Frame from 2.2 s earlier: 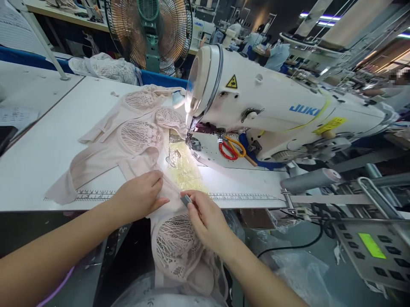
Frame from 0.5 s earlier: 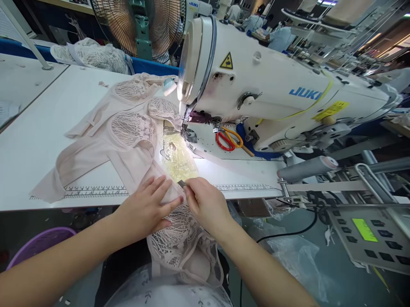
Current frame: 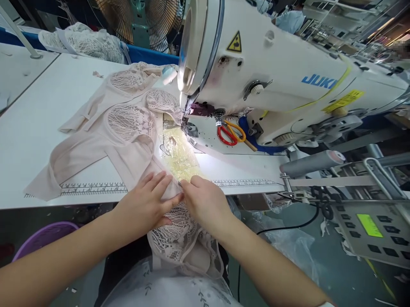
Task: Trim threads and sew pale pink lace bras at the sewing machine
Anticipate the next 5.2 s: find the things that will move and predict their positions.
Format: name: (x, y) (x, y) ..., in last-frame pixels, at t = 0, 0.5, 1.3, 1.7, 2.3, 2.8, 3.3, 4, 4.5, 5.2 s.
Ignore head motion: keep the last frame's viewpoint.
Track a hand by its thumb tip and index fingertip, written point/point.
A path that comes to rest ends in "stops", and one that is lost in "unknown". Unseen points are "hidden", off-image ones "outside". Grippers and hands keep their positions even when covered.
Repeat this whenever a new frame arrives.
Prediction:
pale pink lace bra: (167, 213) (168, 214) (167, 213) (159, 213) (155, 212) (158, 209) (159, 210) (159, 207) (156, 206) (148, 200)
small gray metal blade: (180, 184) (182, 186) (192, 209) (180, 208) (174, 193) (168, 174) (176, 179) (170, 172) (184, 192) (166, 176)
left hand: (169, 222)/(182, 195) (170, 223)/(182, 195) (167, 211)/(177, 189) (149, 190)/(160, 175) (163, 195)/(170, 181) (163, 199)/(169, 184) (164, 199)/(171, 181) (163, 199)/(170, 182) (159, 196)/(166, 181) (165, 209)/(171, 192)
right hand: (185, 190)/(182, 191) (189, 192)/(184, 191) (197, 213)/(192, 218) (184, 216)/(176, 219) (182, 196)/(174, 196) (173, 177)/(170, 178) (183, 182)/(177, 181) (177, 180)/(171, 177) (191, 194)/(188, 201) (173, 179)/(170, 181)

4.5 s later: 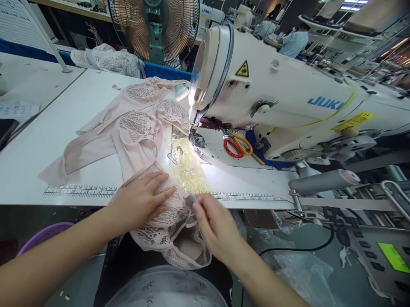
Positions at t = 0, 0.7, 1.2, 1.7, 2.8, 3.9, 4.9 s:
pale pink lace bra: (161, 213) (154, 206) (154, 205) (153, 206) (155, 206) (150, 193) (152, 192)
small gray metal blade: (190, 201) (173, 184) (180, 194) (170, 184) (191, 197) (207, 187) (190, 187)
left hand: (165, 203)/(173, 189) (169, 217)/(176, 200) (166, 224)/(179, 202) (164, 230)/(176, 206) (164, 229)/(182, 203) (174, 229)/(180, 195) (175, 230)/(180, 195)
right hand: (197, 204)/(193, 211) (180, 187)/(176, 189) (187, 197)/(183, 200) (175, 187)/(172, 190) (196, 201)/(194, 209) (210, 190)/(210, 199) (197, 193)/(190, 192)

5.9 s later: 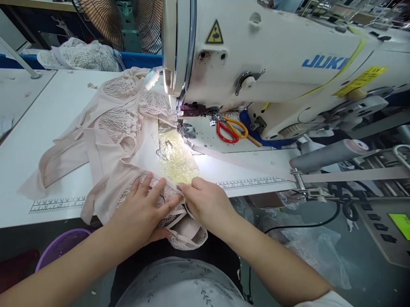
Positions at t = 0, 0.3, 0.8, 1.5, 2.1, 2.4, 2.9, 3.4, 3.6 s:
pale pink lace bra: (142, 189) (143, 190) (141, 191) (153, 195) (161, 206) (165, 207) (171, 206) (170, 211) (167, 212)
small gray metal blade: (179, 188) (187, 194) (184, 190) (213, 166) (235, 148) stops
left hand: (167, 230)/(180, 196) (168, 230)/(180, 197) (168, 230)/(179, 197) (193, 243)/(201, 219) (160, 198)/(165, 185) (161, 200)/(166, 186) (161, 201)/(166, 187) (172, 208)/(183, 192) (167, 187)/(173, 169)
right hand: (187, 193)/(181, 190) (195, 200)/(192, 203) (191, 196)/(186, 197) (208, 159)/(205, 157) (177, 180)/(175, 179) (205, 169)/(203, 172) (243, 157)/(239, 163) (246, 265)/(230, 229) (202, 224)/(184, 204)

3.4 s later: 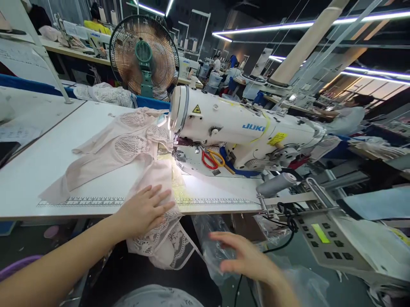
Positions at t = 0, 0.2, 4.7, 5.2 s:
pale pink lace bra: (160, 217) (158, 218) hidden (158, 180)
left hand: (162, 215)/(173, 202) (161, 195)/(168, 182) unknown
right hand: (218, 266)/(209, 239) (186, 230)/(172, 217) unknown

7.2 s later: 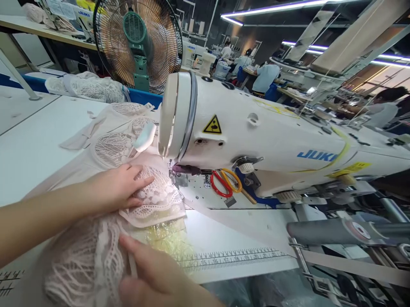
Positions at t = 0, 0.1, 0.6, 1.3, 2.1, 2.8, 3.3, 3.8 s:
pale pink lace bra: (122, 222) (116, 221) (113, 225) (114, 211) (113, 202) (119, 205) (118, 203) (118, 201)
left hand: (137, 197)/(151, 179) (135, 187)/(151, 177) (161, 230)/(175, 224) (161, 198)/(170, 203) (161, 172)/(167, 174) (144, 167)/(151, 171) (143, 164)/(152, 166) (144, 162)/(152, 164)
right hand: (116, 293)/(118, 241) (155, 274)/(140, 251) (191, 236)/(171, 227) (183, 218)/(170, 209) (228, 186)/(224, 186) unknown

